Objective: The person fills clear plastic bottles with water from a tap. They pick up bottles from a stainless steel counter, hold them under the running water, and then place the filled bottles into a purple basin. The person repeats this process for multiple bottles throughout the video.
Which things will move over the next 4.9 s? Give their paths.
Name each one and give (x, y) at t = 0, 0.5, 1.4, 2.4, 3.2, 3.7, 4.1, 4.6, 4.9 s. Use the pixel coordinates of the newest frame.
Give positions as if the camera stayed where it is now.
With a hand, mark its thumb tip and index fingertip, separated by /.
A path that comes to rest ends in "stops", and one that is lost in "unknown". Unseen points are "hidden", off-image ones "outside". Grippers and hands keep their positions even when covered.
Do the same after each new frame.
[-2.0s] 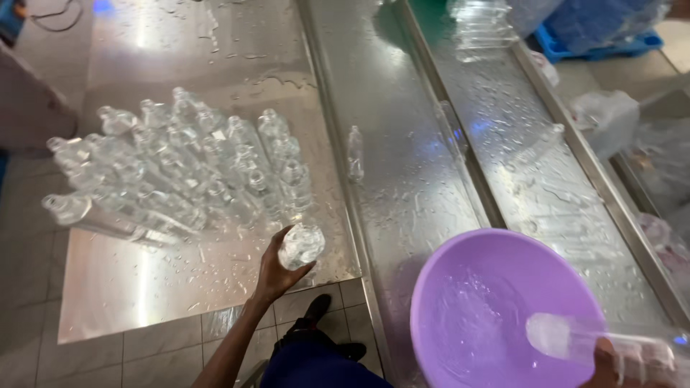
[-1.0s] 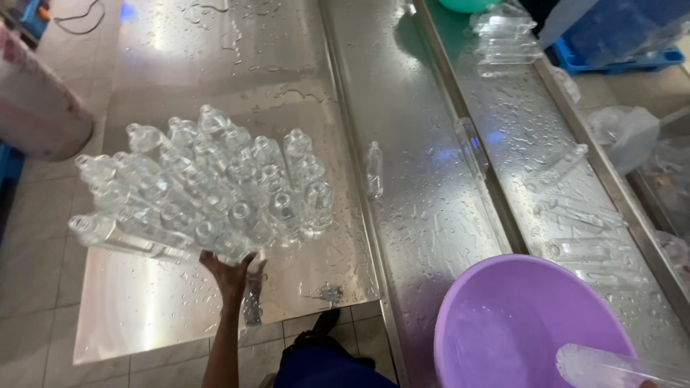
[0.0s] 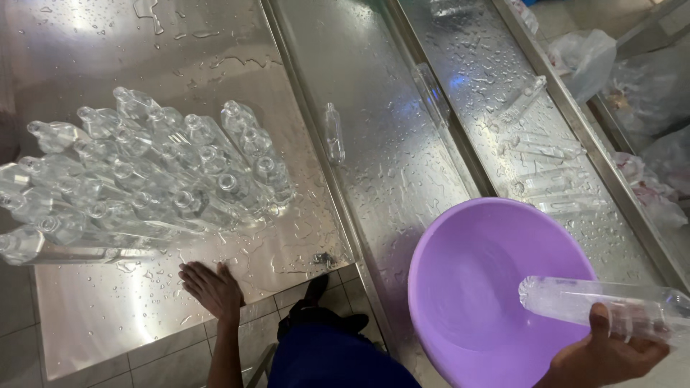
clear plastic bottle: (604, 306) (635, 312) (633, 310) (642, 323) (652, 324) (650, 320) (653, 317) (650, 316) (643, 314)
left hand: (221, 266)/(188, 264) (428, 212)/(418, 190) (431, 220)/(412, 200) (629, 357)/(645, 298) (637, 359)/(654, 298) (635, 357)/(652, 296) (628, 354)/(646, 294) (627, 354)/(645, 294) (620, 349)/(638, 291)
right hand: (604, 306)/(648, 325) (609, 317)/(689, 322) (607, 319)/(680, 325) outside outside outside outside outside outside

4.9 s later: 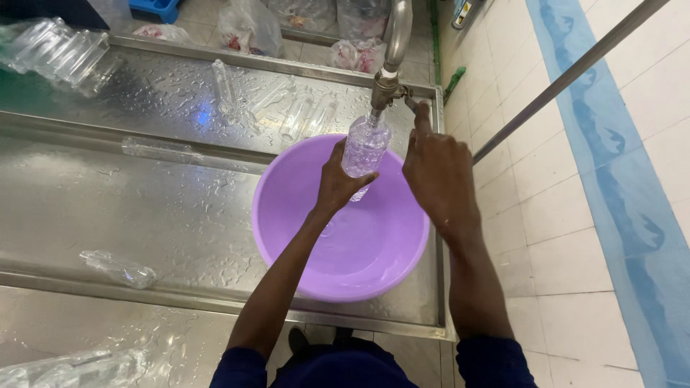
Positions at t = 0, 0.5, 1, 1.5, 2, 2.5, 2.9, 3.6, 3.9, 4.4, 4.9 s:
clear plastic bottle: (365, 151) (339, 184) (219, 317) outside outside outside outside outside outside outside outside
large bunch of filled clear bottles: (81, 370) (81, 370) (81, 370) (81, 370) (81, 370) (81, 370) outside outside outside outside outside
blue tap lever: (416, 111) (420, 132) hidden hidden hidden hidden hidden hidden hidden hidden hidden
left hand: (379, 180)/(352, 142) (357, 207)/(327, 176) (253, 322)/(198, 316) outside outside outside outside outside outside outside outside
right hand: (416, 139)/(426, 112) (428, 179)/(433, 144) (239, 360)/(219, 295) outside outside outside/(63, 385) outside outside outside outside outside

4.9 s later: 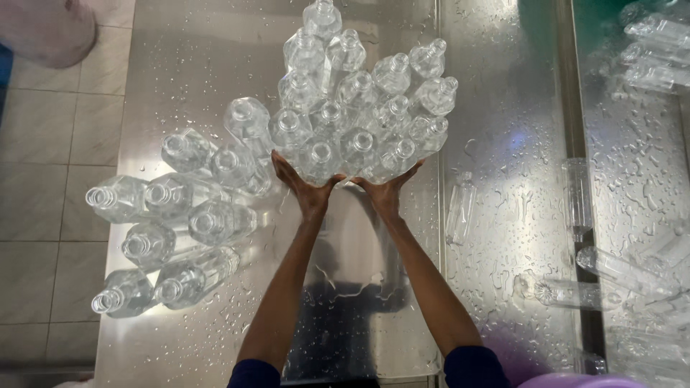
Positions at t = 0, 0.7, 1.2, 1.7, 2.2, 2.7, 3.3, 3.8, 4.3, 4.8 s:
clear plastic bottle: (291, 129) (292, 50) (294, 31) hidden hidden hidden hidden hidden hidden hidden
clear plastic bottle: (319, 158) (324, 77) (327, 46) hidden hidden hidden hidden hidden hidden hidden
large bunch of filled clear bottles: (356, 102) (361, 45) (359, 39) (375, 58) stops
small bunch of filled clear bottles: (185, 213) (185, 213) (185, 213) (185, 213) (185, 213) (207, 181) (225, 134) (225, 97) (220, 64) (227, 36)
left hand: (352, 173)/(270, 148) (358, 92)/(274, 65) (360, 62)/(275, 37) (353, 196)/(328, 161) (199, 313)/(113, 260) (197, 284)/(145, 200) (225, 224)/(171, 149) (235, 189)/(178, 115) (231, 158)/(175, 83) (238, 113)/(179, 37)
right hand: (346, 181)/(426, 155) (344, 106)/(428, 82) (343, 85)/(427, 63) (349, 150)/(407, 135) (201, 308)/(263, 237) (183, 269)/(260, 209) (212, 214)/(235, 162) (217, 183)/(246, 133) (210, 148)/(257, 84) (217, 101)/(287, 66)

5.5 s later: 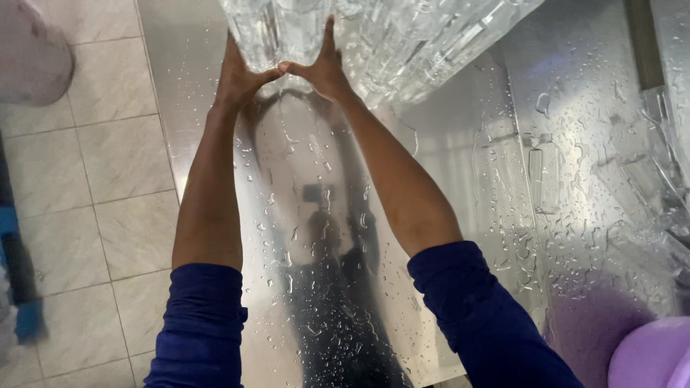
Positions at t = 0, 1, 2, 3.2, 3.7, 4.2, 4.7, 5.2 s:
small bunch of filled clear bottles: (280, 27) (411, 131) hidden hidden hidden hidden hidden hidden
purple plastic basin: (654, 358) outside outside stops
clear plastic bottle: hidden (650, 181) (650, 181) outside outside stops
left hand: (300, 70)/(236, 9) (412, 249)/(389, 214) (596, 131)/(604, 93) outside outside (670, 273)/outside outside outside
right hand: (260, 63)/outside outside outside outside outside outside outside outside

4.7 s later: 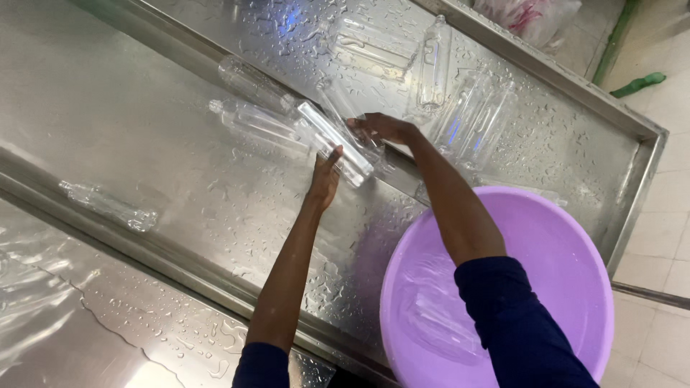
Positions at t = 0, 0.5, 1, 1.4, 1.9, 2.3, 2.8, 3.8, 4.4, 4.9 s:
small bunch of empty clear bottles: (340, 138) (357, 151) (482, 293) (471, 291) (471, 291) (471, 291) hidden hidden hidden hidden
clear plastic bottle: (261, 125) (261, 125) (261, 125) (261, 125) (351, 85) (424, 103) (467, 224) hidden hidden hidden
bunch of empty clear bottles: (466, 108) (466, 108) (466, 108) (466, 108) (464, 108) (451, 111) (511, 229) (476, 315) stops
clear plastic bottle: (259, 85) (259, 85) (259, 85) (259, 85) (259, 85) (259, 85) (259, 85) (261, 92) (249, 256) (451, 291)
clear plastic bottle: hidden hidden (440, 197) (440, 197) (440, 197) (440, 197) (440, 195) (442, 192) (527, 169) (566, 302)
left hand: (345, 147)/(329, 140) (340, 157)/(346, 140) (484, 356)/(449, 275) (284, 126)/(234, 153) (372, 78)/(339, 44) (450, 88)/(450, 79) (466, 275)/(468, 217) (281, 82)/(214, 75) (308, 256)/(254, 248) (413, 281)/(473, 288)
right hand: (339, 122)/(344, 131) (354, 132)/(358, 137) (539, 316)/(526, 255) (515, 114)/(536, 124) (453, 88)/(502, 90) (455, 95)/(479, 101) (574, 224)/(539, 154) (437, 223)/(410, 183) (533, 228)/(637, 174) (557, 375)/(631, 382)

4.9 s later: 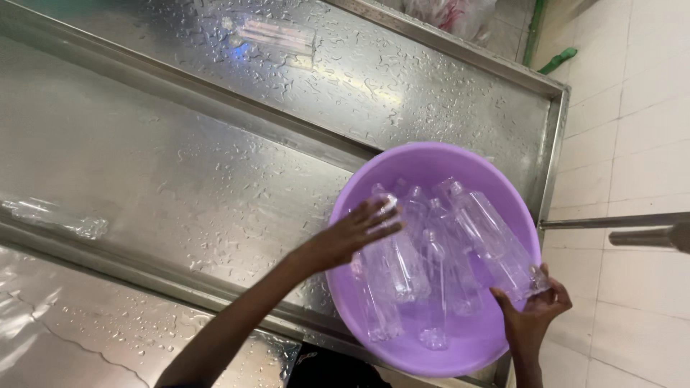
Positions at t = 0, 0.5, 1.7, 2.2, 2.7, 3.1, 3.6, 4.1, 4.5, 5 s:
purple plastic basin: (434, 259) (440, 261) (451, 290) stops
clear plastic bottle: (496, 237) (478, 236) (478, 236) (478, 236) (478, 236) (478, 236) (478, 236) hidden hidden hidden
clear plastic bottle: (272, 38) (279, 36) (507, 327) (493, 331) (492, 333) (476, 347) (549, 288) (555, 275) (559, 288) (569, 296)
left hand: (356, 238)/(402, 228) (274, 56)/(291, 9) outside unknown
right hand: (494, 299)/(550, 288) (523, 316)/(544, 307) (511, 356)/(510, 299) (477, 361)/(501, 303) (459, 372)/(501, 315) (429, 382)/(487, 333) outside outside (682, 318)/outside outside

